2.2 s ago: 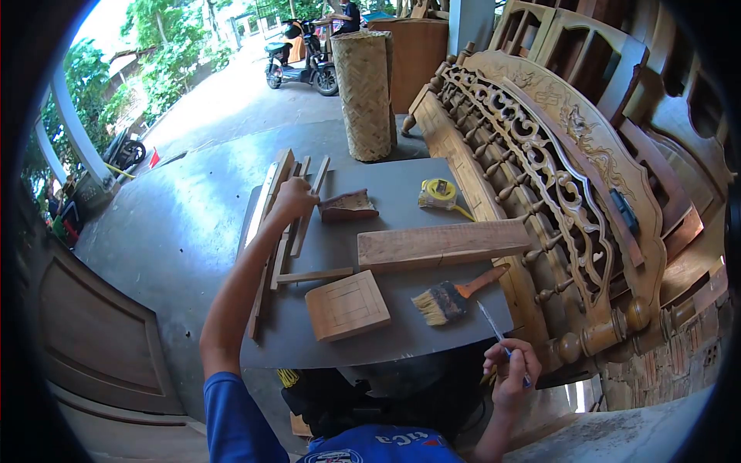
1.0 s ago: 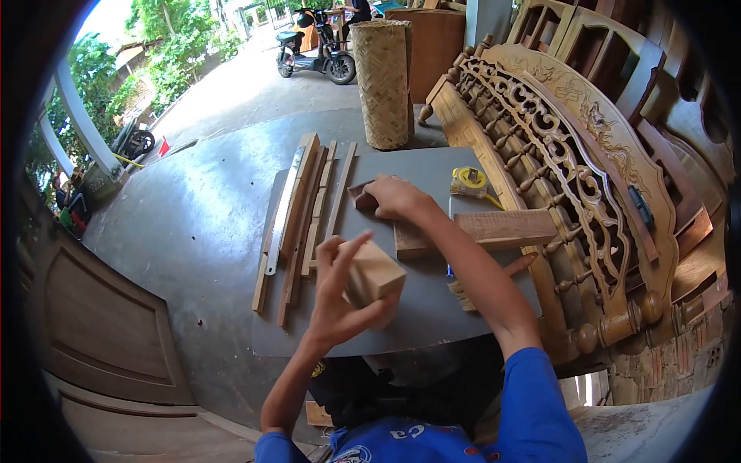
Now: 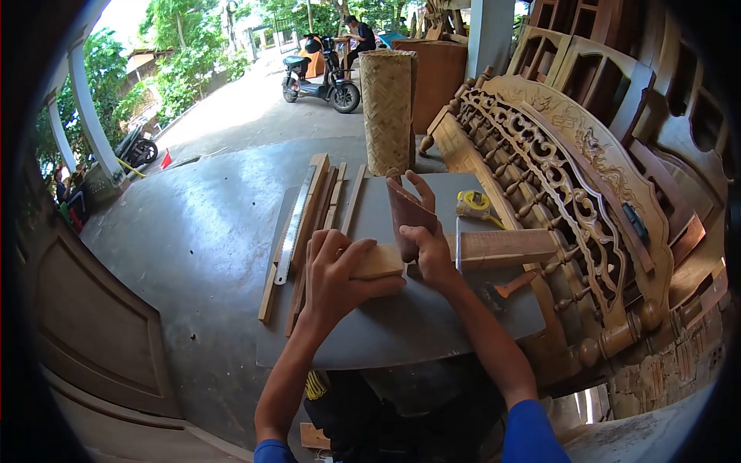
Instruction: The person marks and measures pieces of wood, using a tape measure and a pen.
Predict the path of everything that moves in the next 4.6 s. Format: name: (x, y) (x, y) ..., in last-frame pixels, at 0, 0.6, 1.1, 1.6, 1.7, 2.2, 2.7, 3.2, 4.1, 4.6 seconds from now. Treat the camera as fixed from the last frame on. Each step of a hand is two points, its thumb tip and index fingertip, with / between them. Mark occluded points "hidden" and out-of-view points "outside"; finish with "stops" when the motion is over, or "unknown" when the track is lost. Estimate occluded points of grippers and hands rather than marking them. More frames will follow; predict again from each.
small square wooden block: (376, 266) (378, 243) (379, 244) (385, 244) (384, 246) (380, 274) (383, 264) (378, 278) (369, 278) (385, 265)
reddish-brown sandpaper: (410, 220) (371, 205) (380, 220) (385, 215) (383, 213) (410, 254) (418, 250) hidden hidden (382, 246)
left hand: (395, 280)/(370, 243) (386, 257)/(365, 232) (382, 252)/(365, 238) (390, 258)/(366, 237) (388, 259)/(365, 231) (357, 245)/(362, 252) (358, 232)/(363, 246) (356, 232)/(360, 244) (357, 222)/(366, 232) (356, 221)/(365, 236)
right hand: (404, 226)/(396, 194) (389, 215)/(359, 206) (377, 236)/(360, 224) (395, 226)/(377, 211) (395, 226)/(374, 208) (403, 236)/(379, 212) (398, 206)/(394, 185) (363, 239)/(382, 193) (354, 240)/(388, 196) (356, 179)/(382, 161)

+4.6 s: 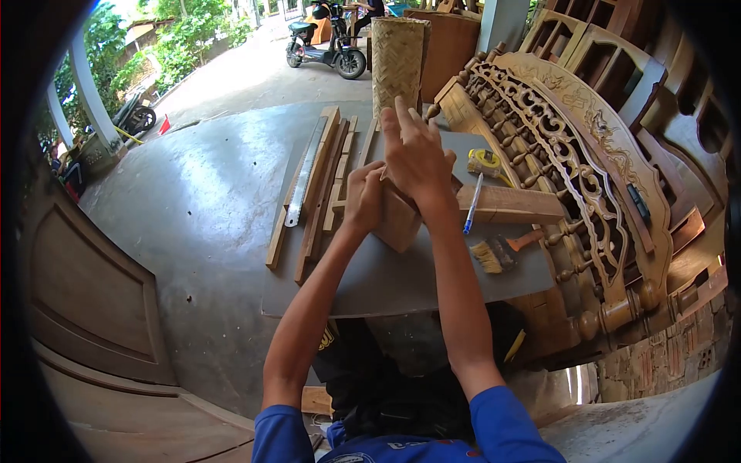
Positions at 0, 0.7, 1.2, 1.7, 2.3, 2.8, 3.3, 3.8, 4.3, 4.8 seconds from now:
small square wooden block: (396, 218) (401, 217) (398, 216) (400, 218) (395, 213) (390, 230) (392, 211) (393, 213) (387, 210) (346, 213)
reddish-brown sandpaper: (399, 191) (407, 185) (410, 186) (403, 191) (456, 227) (402, 225) (422, 203) (414, 246) (403, 217) hidden
left hand: (377, 162)/(384, 180) (384, 169)/(386, 180) (382, 169)/(388, 180) (381, 170)/(387, 182) (379, 175)/(394, 181) (374, 171)/(391, 183) (374, 170)/(395, 173) (382, 188)/(371, 164) (382, 201)/(379, 172) (359, 209)/(357, 185)
right hand: (384, 115)/(406, 106) (389, 108)/(405, 145) (385, 116)/(407, 126) (388, 118)/(403, 138) (522, 164)/(495, 175) (376, 154)/(422, 125) (420, 190)/(427, 170) (419, 195)/(405, 176) (412, 153)/(401, 140) (344, 249)/(353, 173)

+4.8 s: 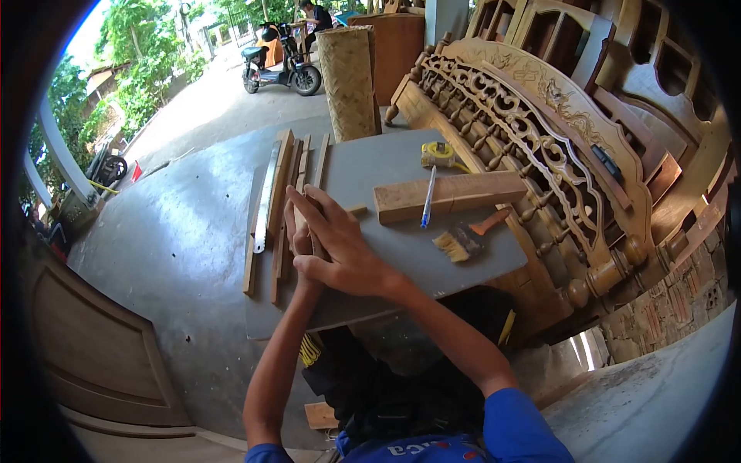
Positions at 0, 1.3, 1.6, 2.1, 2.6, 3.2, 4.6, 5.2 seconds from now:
small square wooden block: (306, 231) (355, 238) (353, 240) (353, 237) (366, 241) (375, 236) stops
reddish-brown sandpaper: hidden hidden hidden (435, 337) (459, 324) (442, 240) (369, 239) (369, 239)
paintbrush with orange handle: (468, 237) (468, 237) (468, 237) (468, 237) (468, 237) (427, 193) stops
long thick wooden beam: (449, 194) (449, 194) (449, 194) (449, 194) (449, 194) (441, 171) stops
left hand: (315, 225)/(312, 202) (363, 270)/(311, 227) (363, 270)/(308, 229) (362, 270)/(310, 226) (368, 280)/(327, 235) (379, 273)/(332, 228) (381, 275)/(343, 229) (386, 262)/(337, 227)
right hand: (304, 266)/(298, 193) (372, 310)/(371, 288) (377, 315)/(376, 297) (413, 283)/(409, 289) (435, 297)/(438, 293) (408, 210)/(424, 189) (352, 261)/(348, 218) (362, 231)/(360, 197)

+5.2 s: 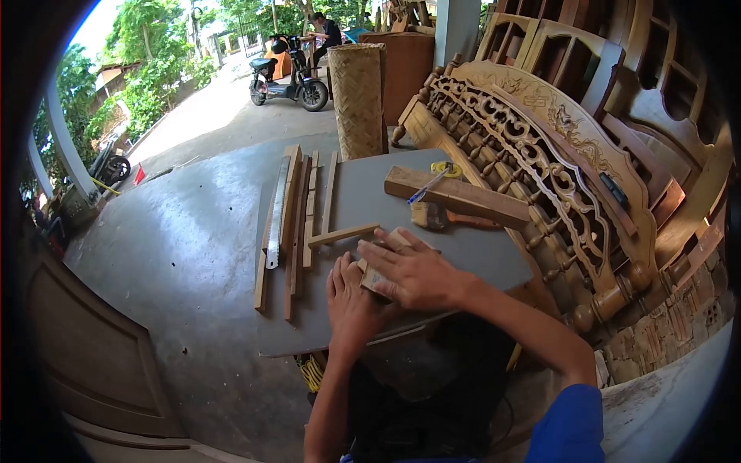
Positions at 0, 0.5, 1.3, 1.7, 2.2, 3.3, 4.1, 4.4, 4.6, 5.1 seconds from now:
reddish-brown sandpaper: (388, 269) (407, 244) (392, 254) (396, 252) (378, 260) (382, 270) (385, 243) (380, 241) (375, 272) (377, 252)
left hand: (403, 292)/(355, 254) (399, 295)/(353, 260) (400, 290)/(357, 257) (388, 291)/(359, 255) (387, 282)/(340, 237) (413, 280)/(375, 249) (400, 249)/(387, 222) (404, 235)/(386, 209) (399, 274)/(378, 241) (411, 255)/(398, 225)
right hand: (381, 260)/(378, 224) (394, 250)/(388, 219) (388, 269)/(373, 242) (374, 287)/(359, 256) (395, 221)/(354, 226) (392, 265)/(406, 229) (389, 275)/(404, 230) (392, 275)/(403, 234) (395, 270)/(411, 230) (396, 278)/(405, 233)

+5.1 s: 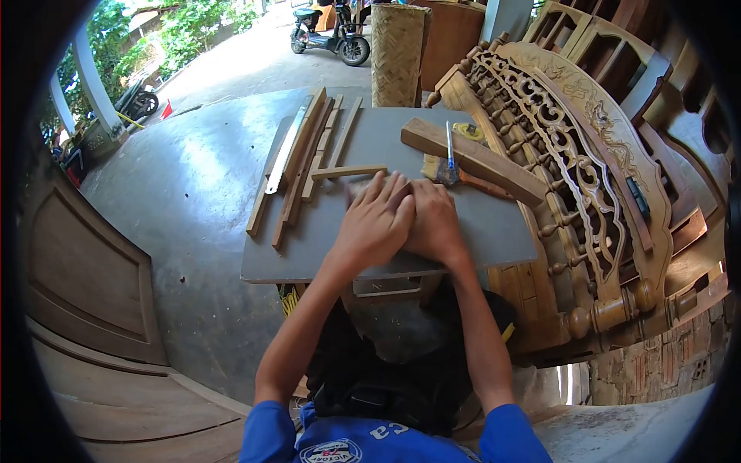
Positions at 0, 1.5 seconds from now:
reddish-brown sandpaper: (376, 193) (457, 174)
right hand: (392, 226)/(410, 181) (449, 174)/(462, 152)

